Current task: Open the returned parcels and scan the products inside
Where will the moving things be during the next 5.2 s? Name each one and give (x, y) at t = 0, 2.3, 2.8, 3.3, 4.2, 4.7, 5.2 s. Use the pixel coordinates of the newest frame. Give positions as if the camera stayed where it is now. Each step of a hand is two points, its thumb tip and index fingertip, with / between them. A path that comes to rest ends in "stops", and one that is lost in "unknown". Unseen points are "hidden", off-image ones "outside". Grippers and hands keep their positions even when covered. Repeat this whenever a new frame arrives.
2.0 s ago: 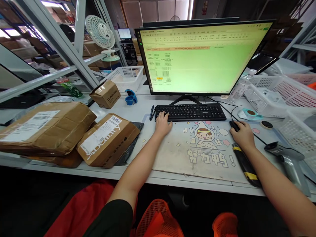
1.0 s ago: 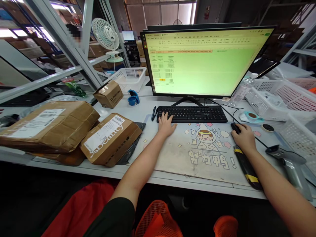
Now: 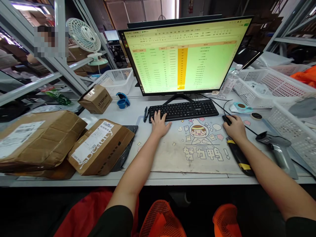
black and yellow utility knife: (239, 157) (239, 157) (239, 157) (239, 157) (239, 157) (231, 165) (189, 187)
cardboard parcel printed Beauty: (101, 147) (150, 141) (161, 146) (159, 139) (153, 148) stops
left hand: (170, 122)/(165, 114) (145, 166)/(111, 149) (160, 170)/(131, 151) (138, 135)/(136, 130) (173, 168)/(172, 160) (172, 176)/(163, 162) (170, 174)/(162, 164)

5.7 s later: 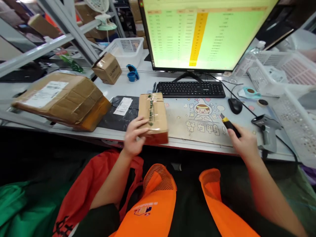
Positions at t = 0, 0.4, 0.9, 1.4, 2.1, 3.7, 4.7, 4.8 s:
black and yellow utility knife: (231, 127) (221, 135) (189, 142) (189, 137) (188, 134) (204, 116) (232, 125) (232, 125)
cardboard parcel printed Beauty: (153, 117) (147, 120) (155, 120) (154, 119) (154, 118) (179, 123) stops
left hand: (147, 135)/(148, 129) (134, 128)/(133, 122) (171, 142)/(159, 124) (170, 137)/(162, 126) (170, 136)/(161, 126) (173, 135)/(169, 128) (186, 108)/(189, 104) (186, 105)/(190, 102)
right hand: (230, 129)/(230, 123) (218, 138)/(217, 129) (189, 147)/(186, 135) (192, 140)/(186, 131) (191, 140)/(185, 130) (207, 115)/(215, 111) (200, 120)/(199, 111) (200, 120)/(200, 110)

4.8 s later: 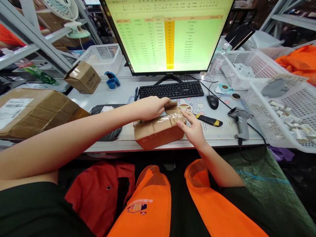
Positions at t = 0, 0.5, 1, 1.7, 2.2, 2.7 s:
cardboard parcel printed Beauty: (159, 127) (155, 127) (155, 133) (158, 133) (163, 128) (166, 124)
silver-white product box: hidden (157, 123) (160, 129) (162, 135) (164, 138) (166, 125)
left hand: (163, 108)/(168, 104) (157, 102)/(160, 104) (155, 144)/(156, 136) unknown
right hand: (177, 120)/(178, 111) (169, 132)/(165, 122) (175, 146)/(167, 137) (192, 126)/(191, 122) (186, 142)/(176, 138) (185, 130)/(171, 118)

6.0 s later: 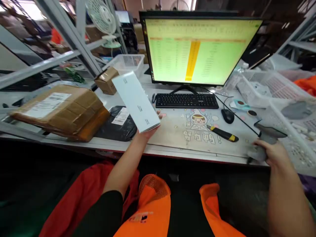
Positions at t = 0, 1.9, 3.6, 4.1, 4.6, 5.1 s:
gray barcode scanner: (267, 137) (260, 138) hidden hidden (255, 148) (224, 156)
silver-white product box: (136, 101) (165, 121) hidden hidden hidden hidden
dark gray plastic mailer with label: (118, 123) (118, 123) (118, 123) (127, 124) (129, 124) (137, 131)
left hand: (144, 111)/(153, 107) (172, 116)/(178, 119) (29, 118)/(10, 119) (118, 126)/(116, 122) (125, 129)/(117, 124) (127, 143)/(106, 140)
right hand: (253, 142)/(265, 144) (201, 111)/(201, 107) unknown

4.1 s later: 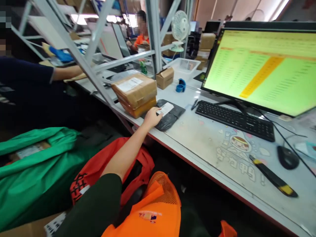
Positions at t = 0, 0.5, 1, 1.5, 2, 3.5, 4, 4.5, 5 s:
gray barcode scanner: hidden outside (266, 198) (266, 199) (265, 200) outside stops
black and yellow utility knife: (274, 178) (274, 178) (274, 178) (274, 178) (274, 178) (274, 178) (270, 168) (308, 175) (294, 164)
dark gray plastic mailer with label: (168, 115) (167, 115) (172, 123) (166, 127) (188, 122) hidden (213, 129) (222, 136) (234, 144)
left hand: (162, 113)/(160, 109) (164, 117)/(159, 111) (162, 130)/(148, 120) (146, 127)/(144, 131) (177, 114)/(167, 121) unknown

